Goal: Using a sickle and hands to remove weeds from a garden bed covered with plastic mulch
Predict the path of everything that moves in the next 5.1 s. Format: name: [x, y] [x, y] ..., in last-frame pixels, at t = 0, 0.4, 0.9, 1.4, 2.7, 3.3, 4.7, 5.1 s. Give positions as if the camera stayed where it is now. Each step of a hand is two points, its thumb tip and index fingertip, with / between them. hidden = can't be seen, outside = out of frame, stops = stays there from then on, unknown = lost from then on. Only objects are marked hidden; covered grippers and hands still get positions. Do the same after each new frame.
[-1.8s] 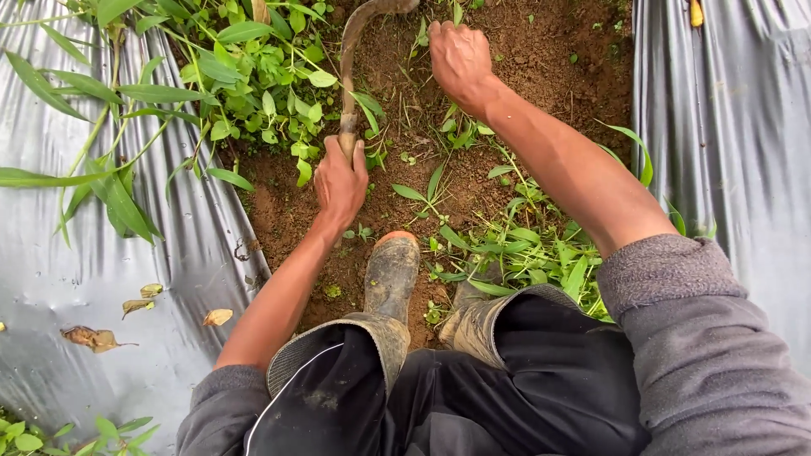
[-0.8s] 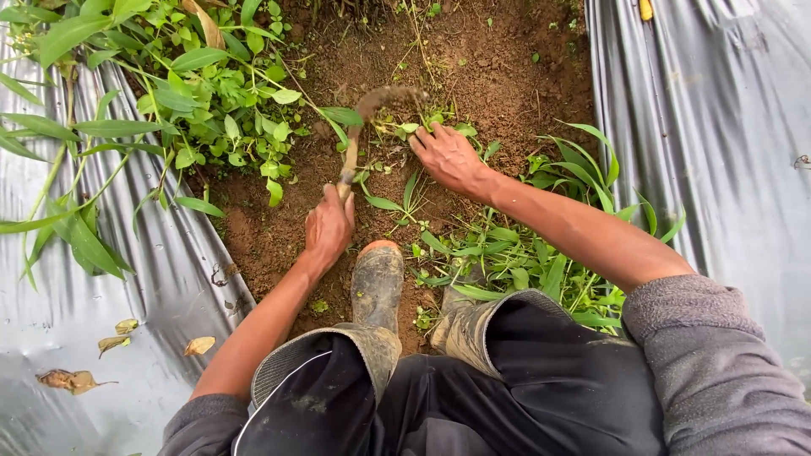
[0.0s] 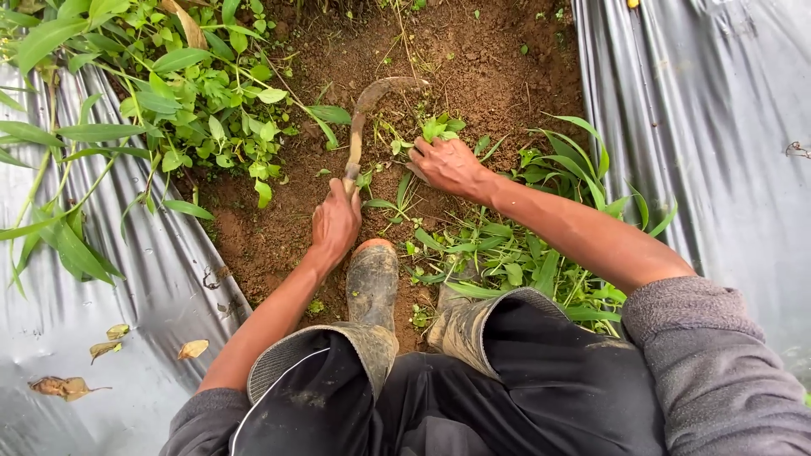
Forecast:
sickle with wooden handle: [352, 167] [355, 160] [349, 182] [294, 171] [294, 189] [340, 188] [345, 190] [327, 209]
bunch of small leafy weeds: [437, 129] [437, 128] [429, 134] [423, 129] [418, 142] [433, 148] [420, 166] [415, 165]
left hand: [354, 193]/[349, 193] [359, 185]/[355, 183] [343, 208]/[339, 204] [313, 202]/[310, 200] [316, 218]/[315, 218] [341, 215]/[338, 215] [341, 209]/[337, 219] [326, 235]/[322, 232]
right hand: [427, 160]/[414, 153] [427, 156]/[414, 150] [436, 171]/[410, 159] [409, 172]/[396, 146] [426, 166]/[412, 160] [432, 173]/[419, 165] [414, 102]/[414, 110] [391, 186]/[405, 151]

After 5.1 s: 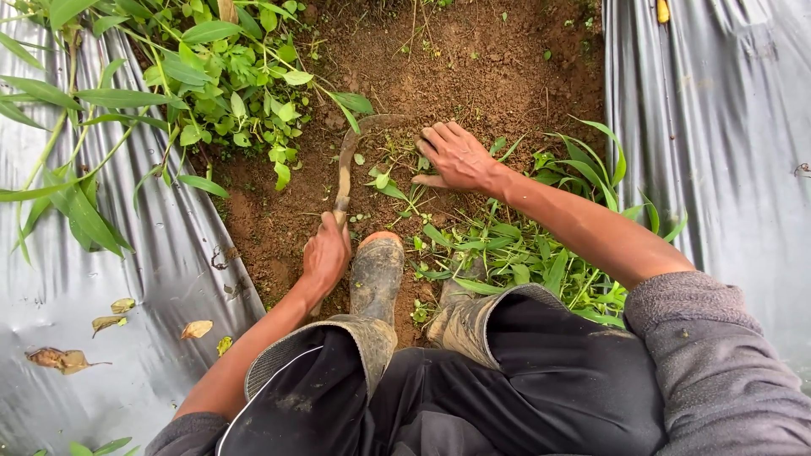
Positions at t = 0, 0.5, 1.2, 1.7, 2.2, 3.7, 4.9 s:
sickle with wooden handle: [342, 200] [325, 178] [328, 175] [346, 201] [340, 158] [333, 154] outside
bunch of small leafy weeds: [433, 162] [457, 154] [534, 174] stops
left hand: [340, 226]/[336, 223] [336, 206]/[328, 204] [341, 213]/[336, 210] [341, 230]/[339, 228] [348, 184]/[340, 185] [349, 184]/[343, 186] [379, 16]/[347, 18]
right hand: [410, 181]/[424, 148] [402, 178]/[372, 158] [487, 209]/[503, 206] [443, 183]/[454, 185] [439, 163]/[433, 163] [519, 235]/[525, 240] outside

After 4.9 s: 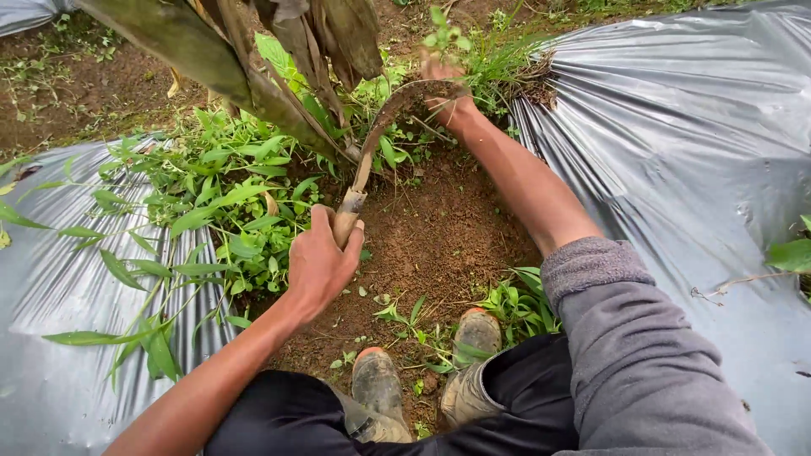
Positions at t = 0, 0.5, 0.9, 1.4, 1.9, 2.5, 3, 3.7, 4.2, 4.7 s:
sickle with wooden handle: [354, 199] [375, 228] [410, 202] [445, 164] [425, 178] [455, 165] [466, 173] [466, 158] [439, 183] [438, 179]
tuft of grass: [499, 66] [499, 66] [528, 70] [537, 68] [502, 78] [525, 75] [534, 74] [539, 76] [538, 77] [534, 81]
left hand: [359, 230]/[341, 232] [396, 256]/[389, 265] [424, 227]/[422, 230] [456, 181]/[456, 187] [439, 194]/[439, 201] [472, 181]/[471, 191] [481, 185]/[480, 194] [480, 176]/[478, 185] [457, 207]/[455, 212] [451, 201]/[449, 206]
right hand: [432, 79]/[425, 68] [432, 70]/[439, 85] [495, 51]/[493, 58] [477, 86]/[493, 88] [434, 84]/[443, 97] [472, 70]/[472, 91] [487, 72]/[483, 88] [487, 80]/[490, 103] [493, 92]/[497, 112] [506, 76]/[506, 81]

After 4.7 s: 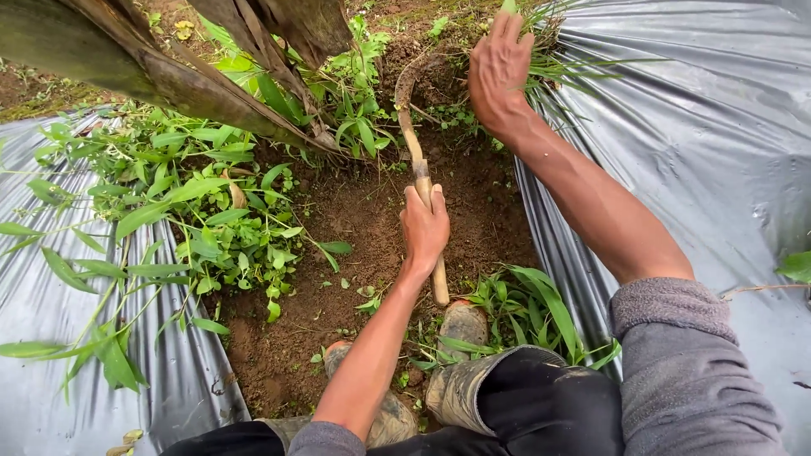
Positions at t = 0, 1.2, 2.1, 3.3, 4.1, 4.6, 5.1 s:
sickle with wooden handle: [421, 167] [419, 137] [461, 143] [399, 102] [378, 95] [461, 139] [397, 121]
tuft of grass: [532, 53] [520, 46] [525, 37] [521, 44] stops
left hand: [435, 193]/[433, 197] [427, 165]/[423, 165] [469, 164]/[471, 171] [429, 120]/[429, 130] [420, 114]/[423, 125] [461, 148]/[461, 157] [416, 140]/[416, 148]
right hand: [500, 48]/[500, 54] [505, 87]/[499, 94] [505, 81]/[513, 97] [514, 82]/[508, 95] [508, 83]/[508, 96] stops

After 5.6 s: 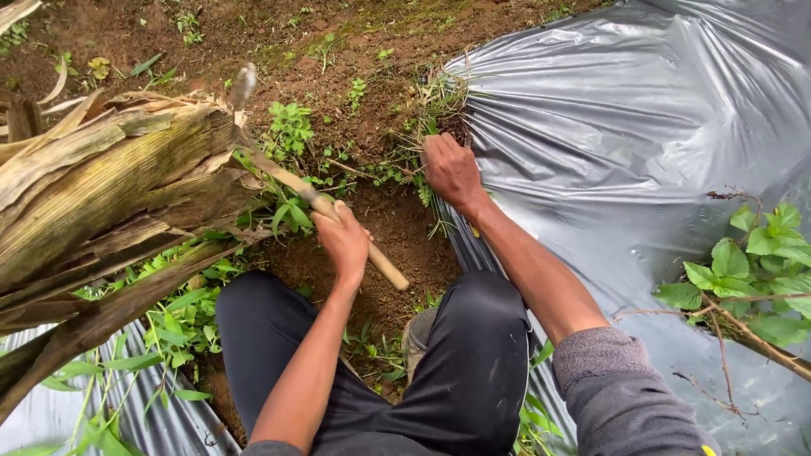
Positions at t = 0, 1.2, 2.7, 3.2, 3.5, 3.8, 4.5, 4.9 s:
sickle with wooden handle: [308, 193] [303, 186] [278, 187] [364, 193] [312, 181] [281, 174] [367, 192] [381, 199]
left hand: [348, 211]/[350, 217] [344, 213]/[343, 214] [328, 216]/[325, 211] [377, 241]/[367, 228] [331, 219]/[326, 208] [318, 211]/[311, 203] [379, 224]/[369, 226] [392, 246]/[382, 237]

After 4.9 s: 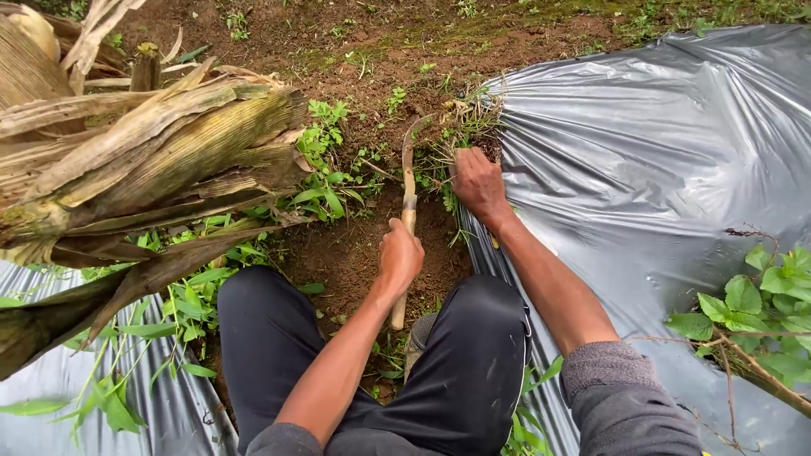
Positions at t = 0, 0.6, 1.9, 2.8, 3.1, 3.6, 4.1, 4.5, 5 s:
sickle with wooden handle: [409, 201] [411, 205] [406, 231] [395, 207] [399, 216] [389, 258] [338, 252] [326, 285] [312, 303]
tuft of grass: [468, 124] [470, 121] [471, 125] [470, 123] [468, 125] [457, 133] [432, 209] [465, 324] [449, 350]
left hand: [416, 248]/[406, 238] [424, 226]/[417, 236] [417, 234]/[420, 251] [403, 227]/[402, 238] [408, 236]/[408, 249] [397, 271]/[399, 279] [355, 270]/[349, 272] [326, 309]/[300, 304] [324, 327]/[310, 330]
right hand: [453, 161]/[458, 168] [452, 160]/[460, 169] [455, 160]/[461, 166] [454, 164]/[458, 166] [452, 168]/[456, 168] [440, 164]/[453, 167] [429, 232]/[433, 238] [473, 353]/[480, 357] [429, 332]/[446, 327]

